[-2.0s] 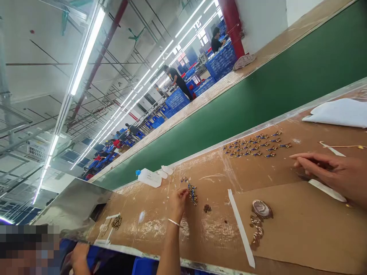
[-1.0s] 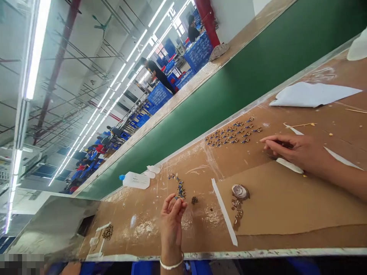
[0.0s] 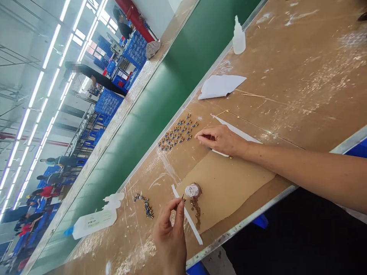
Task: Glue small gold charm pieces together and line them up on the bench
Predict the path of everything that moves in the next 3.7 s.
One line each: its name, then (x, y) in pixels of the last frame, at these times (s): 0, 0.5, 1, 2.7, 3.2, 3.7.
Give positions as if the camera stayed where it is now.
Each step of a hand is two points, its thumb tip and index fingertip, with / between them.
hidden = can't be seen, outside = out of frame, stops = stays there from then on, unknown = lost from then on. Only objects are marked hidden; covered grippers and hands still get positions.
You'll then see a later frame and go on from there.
blue and gold charm: (183, 198) (188, 186) (187, 185) hidden (177, 220) (177, 217)
left hand: (183, 205)/(180, 203) (188, 191)/(187, 190) (188, 189)/(186, 190) unknown

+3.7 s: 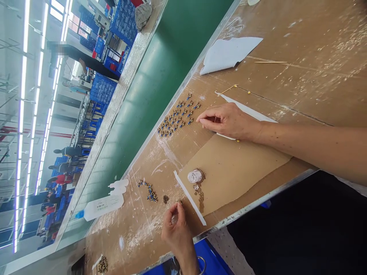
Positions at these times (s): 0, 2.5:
thin wooden glue stick: (227, 89) (215, 97)
blue and gold charm: (179, 201) (179, 188)
left hand: (179, 204)/(178, 205) (168, 182)/(171, 180)
right hand: (203, 122)/(200, 127) (209, 101)/(206, 108)

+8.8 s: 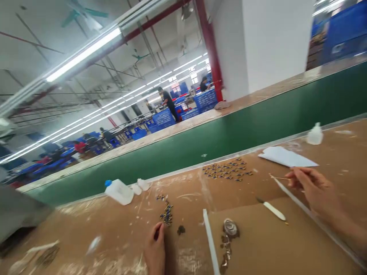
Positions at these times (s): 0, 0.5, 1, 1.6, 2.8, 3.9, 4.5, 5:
left hand: (162, 226)/(162, 227) (157, 218)/(159, 218) (166, 218)/(169, 220) (172, 209)/(176, 214) (181, 226)/(184, 230) (197, 266)/(201, 252) (199, 266)/(202, 251) (199, 258)/(200, 246)

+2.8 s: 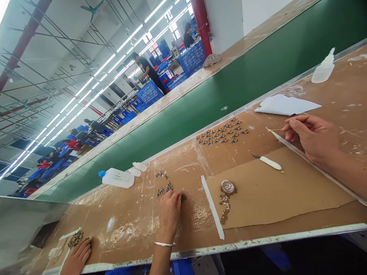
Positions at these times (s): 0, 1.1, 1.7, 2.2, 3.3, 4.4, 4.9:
blue and gold charm: hidden hidden hidden hidden (160, 192) hidden (266, 247)
left hand: (180, 197)/(184, 199) (200, 224)/(202, 213) (201, 224)/(203, 212) (200, 218)/(201, 209) (158, 195)/(161, 193) unknown
right hand: (286, 122)/(288, 126) (287, 124)/(287, 126) (284, 125)/(287, 126) (286, 123)/(287, 126) (282, 121)/(283, 128) (277, 175)/(272, 176) (272, 246)/(265, 249)

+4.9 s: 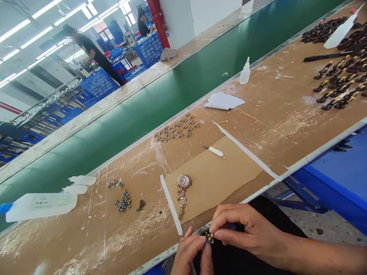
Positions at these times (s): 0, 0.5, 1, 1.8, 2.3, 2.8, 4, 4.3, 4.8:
blue and gold charm: (210, 238) (204, 229) (182, 174) (187, 169) (184, 169) (160, 211) (161, 210) (161, 210) (160, 206)
right hand: (213, 236)/(210, 239) (208, 223)/(204, 227) (191, 142)/(190, 148) (193, 143)/(191, 149) (194, 142)/(192, 147) (191, 147)/(191, 154) stops

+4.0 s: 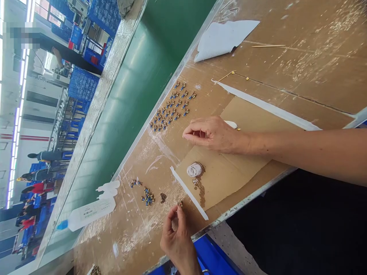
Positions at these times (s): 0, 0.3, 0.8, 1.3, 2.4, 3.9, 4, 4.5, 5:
blue and gold charm: (180, 204) (180, 203) (176, 203) (178, 182) (168, 130) (172, 130) stops
tiny flat gold piece: (181, 205) (181, 204) (177, 204) (180, 182) hidden hidden hidden hidden hidden
left hand: (179, 207)/(177, 208) (179, 207)/(178, 208) (174, 209)/(171, 209) (177, 192)/(172, 189) (168, 131)/(168, 132) (160, 212)/(165, 208) (166, 212)/(171, 209) (176, 206)/(182, 208) (177, 214)/(180, 207)
right hand: (187, 135)/(191, 144) (187, 135)/(191, 143) (186, 135)/(189, 143) (185, 178)/(182, 180) (184, 116)/(181, 124) (188, 125)/(188, 127) stops

